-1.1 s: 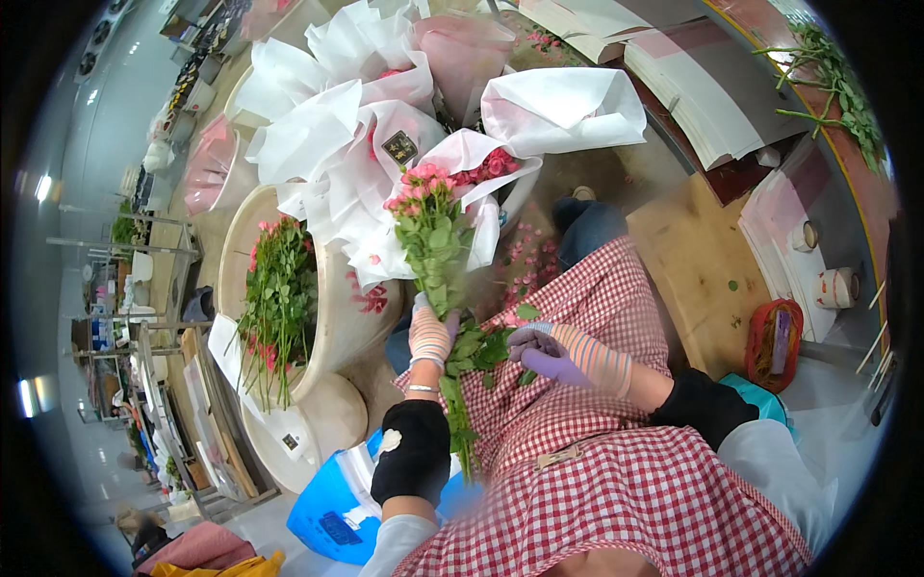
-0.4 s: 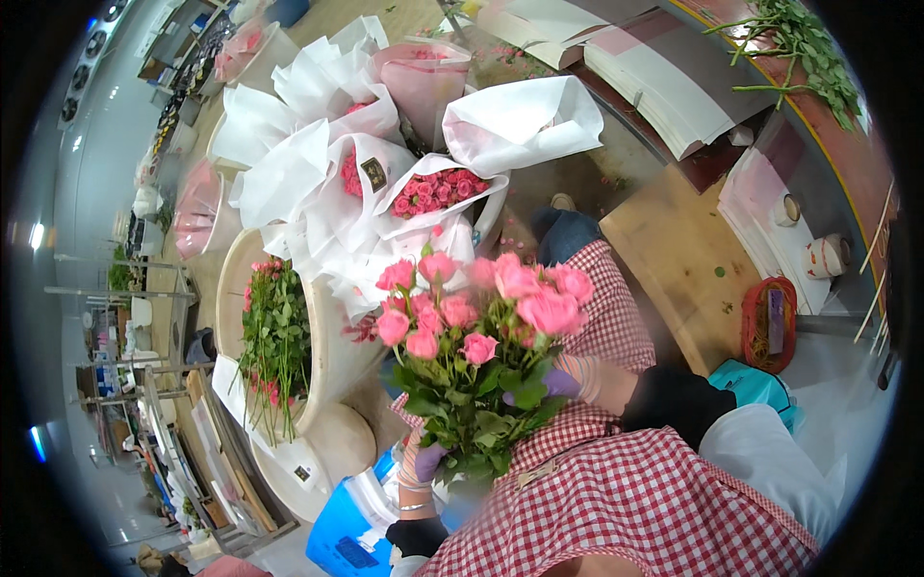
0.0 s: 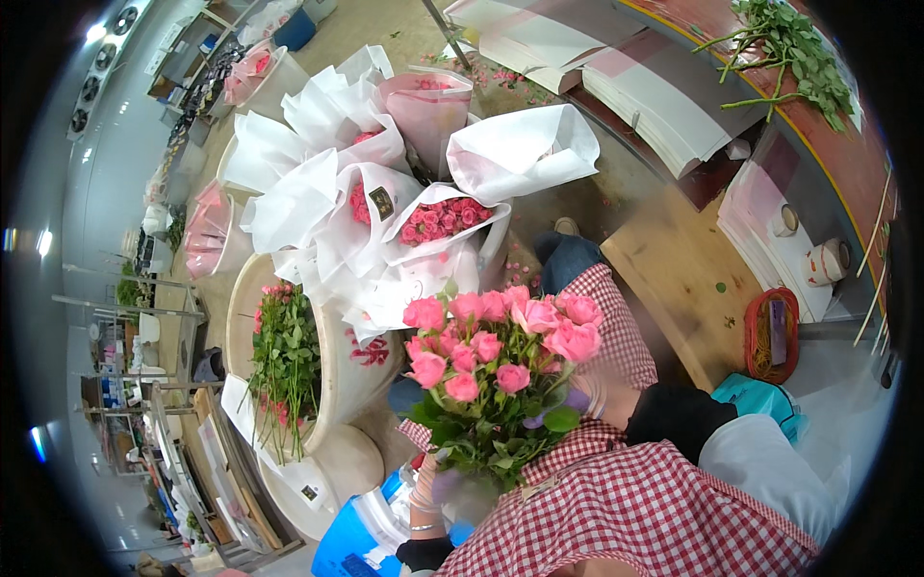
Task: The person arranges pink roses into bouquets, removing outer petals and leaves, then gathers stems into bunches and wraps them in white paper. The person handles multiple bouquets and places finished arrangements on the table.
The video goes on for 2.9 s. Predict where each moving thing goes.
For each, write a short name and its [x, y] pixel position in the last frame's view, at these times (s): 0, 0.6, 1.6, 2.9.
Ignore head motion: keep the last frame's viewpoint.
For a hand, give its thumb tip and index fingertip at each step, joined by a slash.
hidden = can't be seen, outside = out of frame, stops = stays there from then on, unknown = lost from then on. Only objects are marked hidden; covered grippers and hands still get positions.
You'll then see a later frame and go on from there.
bunch of pink roses: [494, 381] [508, 362] [494, 373] [491, 381]
left hand: [466, 469]/[465, 443] [446, 451]/[437, 426] [402, 443]/[390, 422] [447, 425]/[445, 406]
right hand: [526, 414]/[494, 385] [529, 401]/[498, 372] [539, 399]/[508, 370] [510, 420]/[477, 387]

